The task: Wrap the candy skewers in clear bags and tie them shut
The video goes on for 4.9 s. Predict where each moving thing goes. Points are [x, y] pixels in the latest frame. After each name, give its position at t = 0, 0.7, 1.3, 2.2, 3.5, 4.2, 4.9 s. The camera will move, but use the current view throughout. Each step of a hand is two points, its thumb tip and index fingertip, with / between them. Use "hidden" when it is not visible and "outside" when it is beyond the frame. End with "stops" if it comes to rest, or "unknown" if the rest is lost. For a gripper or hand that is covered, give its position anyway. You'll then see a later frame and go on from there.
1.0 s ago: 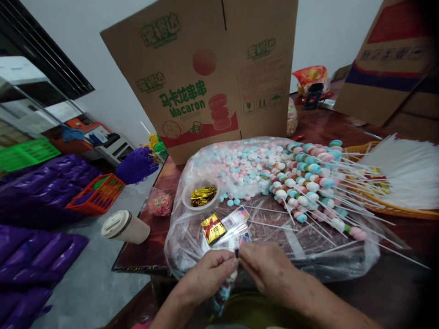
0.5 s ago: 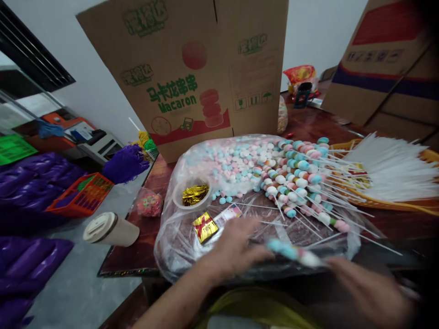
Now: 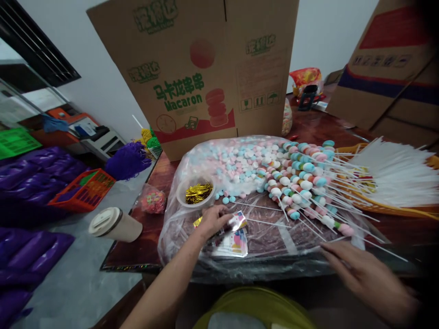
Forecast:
clear bag with colorful print: [232, 224] [234, 223] [239, 226] [239, 218] [227, 208] [230, 224] [236, 232]
pink, yellow and white candy skewer: hidden hidden hidden hidden hidden [259, 207] [268, 214]
left hand: [232, 218]/[229, 217] [233, 216]/[235, 214] [247, 221]/[245, 219] [238, 218]/[238, 227] [219, 219]/[226, 217] [223, 229]/[233, 230] [229, 233]/[237, 238]

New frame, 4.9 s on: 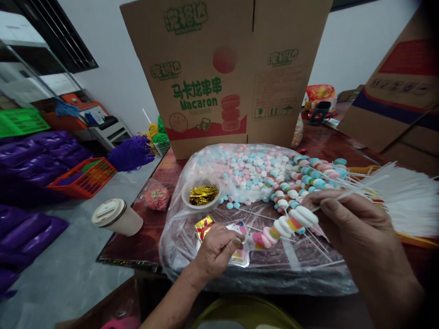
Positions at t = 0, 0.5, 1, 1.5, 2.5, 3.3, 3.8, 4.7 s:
clear bag with colorful print: [246, 241] [247, 239] [240, 279] [230, 282] [244, 260] [241, 266] [248, 276] [237, 265]
pink, yellow and white candy skewer: [285, 227] [265, 226] [246, 264] [241, 269] [248, 256] [245, 263] [250, 275] [235, 268]
left hand: [238, 240]/[244, 247] [246, 241]/[250, 237] [275, 261]/[265, 252] [275, 275]/[259, 236] [259, 300]/[257, 269] [255, 248]/[258, 244] [265, 255]/[263, 259] [252, 233]/[251, 240]
right hand: [323, 201]/[318, 202] [290, 202]/[287, 207] [258, 227]/[261, 237] [260, 222]/[263, 229] [278, 222]/[264, 207] [273, 224]/[259, 210] [265, 232]/[250, 221] [255, 229]/[245, 216]

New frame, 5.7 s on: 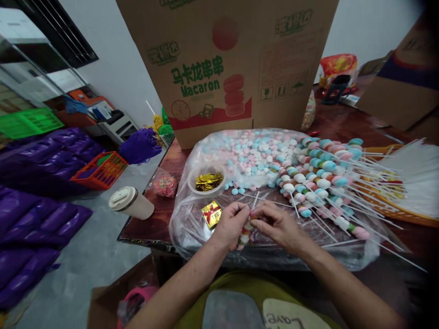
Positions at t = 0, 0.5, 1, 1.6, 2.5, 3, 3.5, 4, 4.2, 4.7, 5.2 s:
clear bag with colorful print: [244, 237] [250, 240] [250, 240] [246, 250] [233, 260] [206, 243] [187, 231] [210, 229] [221, 233] [235, 235] [235, 246]
pink, yellow and white candy skewer: [244, 238] [250, 241] [250, 241] [246, 251] [233, 261] [206, 244] [187, 231] [210, 230] [221, 234] [235, 237] [235, 247]
gold twist tie: hidden hidden hidden hidden hidden hidden hidden [219, 204] [230, 210] [240, 209] [239, 215]
left hand: [252, 207]/[248, 214] [258, 216]/[255, 223] [258, 219]/[254, 225] [253, 230]/[246, 234] [256, 243]/[249, 252] [224, 243]/[227, 245] [190, 210]/[196, 217] [214, 207]/[219, 213] [226, 212]/[230, 215] [242, 213]/[243, 219] [239, 221]/[243, 228]
right hand: [254, 222]/[254, 224] [260, 226]/[259, 234] [256, 243]/[255, 248] [267, 228]/[263, 229] [258, 234]/[242, 227] [233, 242]/[237, 254] [199, 179]/[201, 177] [219, 208]/[226, 223] [231, 211]/[240, 228] [246, 216]/[251, 226] [237, 218]/[246, 227]

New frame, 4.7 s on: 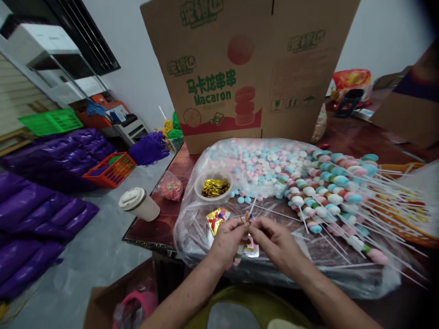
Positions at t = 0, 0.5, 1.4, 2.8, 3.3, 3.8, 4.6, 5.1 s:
clear bag with colorful print: [241, 247] [241, 258] [251, 222] hidden hidden hidden hidden hidden
pink, yellow and white candy skewer: [241, 249] [241, 259] [251, 222] hidden hidden hidden hidden hidden
gold twist tie: [247, 219] [246, 226] [246, 236] hidden hidden hidden hidden hidden
clear bag with colorful print: hidden hidden hidden [242, 227] [264, 228] [272, 222] [269, 233] [266, 222]
left hand: [249, 224]/[250, 231] [245, 232]/[249, 240] [230, 205]/[245, 211] [232, 221]/[239, 220] [260, 236]/[257, 226] [273, 232]/[267, 235] [268, 232]/[262, 241] [254, 224]/[255, 235]
right hand: [253, 227]/[258, 239] [244, 229]/[252, 239] [264, 239]/[256, 244] unknown

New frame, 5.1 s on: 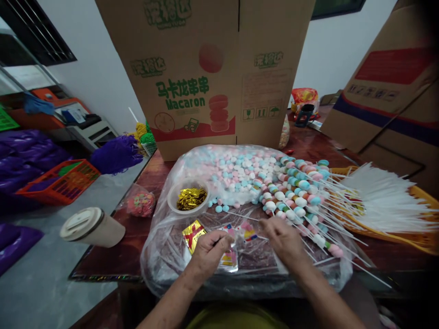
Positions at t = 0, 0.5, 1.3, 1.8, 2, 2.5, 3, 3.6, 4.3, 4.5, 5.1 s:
clear bag with colorful print: [241, 233] [227, 231] [251, 261] [252, 270] [258, 273] [225, 292] [240, 274] [235, 256] [201, 301] [185, 290] [147, 263]
blue, white and pink candy skewer: hidden [288, 195] [275, 237] [265, 269] [259, 273] [224, 292] [238, 278] [235, 262] [201, 301] [185, 292] [146, 268]
left hand: [230, 237]/[232, 248] [215, 239]/[221, 242] [239, 253]/[234, 266] [269, 304]/[249, 277] [282, 307]/[268, 282] [269, 284]/[267, 233] [254, 258]/[252, 265] [240, 242]/[239, 250] [225, 282]/[217, 295] [204, 275]/[201, 278] [152, 239]/[159, 247]
right hand: [263, 220]/[266, 232] [305, 223]/[301, 217] unknown

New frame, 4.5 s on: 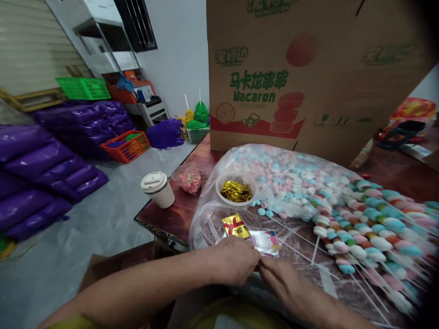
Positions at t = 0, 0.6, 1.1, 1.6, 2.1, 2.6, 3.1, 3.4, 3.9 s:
clear bag with colorful print: [234, 273] [202, 234] [207, 240] [209, 237] [211, 233] [220, 236] [243, 259] [262, 297] [277, 232]
blue, white and pink candy skewer: [234, 275] [200, 237] [207, 242] [208, 239] [210, 236] [219, 238] [243, 261] [262, 297] [277, 232]
gold twist tie: hidden hidden hidden hidden [237, 183] [219, 215] [250, 233] [275, 279] [270, 263]
left hand: [251, 268]/[248, 270] [209, 215]/[211, 225] [214, 220]/[214, 227] [215, 216]/[216, 223] [216, 215]/[216, 221] [227, 215]/[226, 218] [251, 233]/[252, 242] [272, 281]/[273, 271] [254, 207]/[270, 216]
right hand: [265, 273]/[259, 281] [229, 183]/[232, 183] unknown

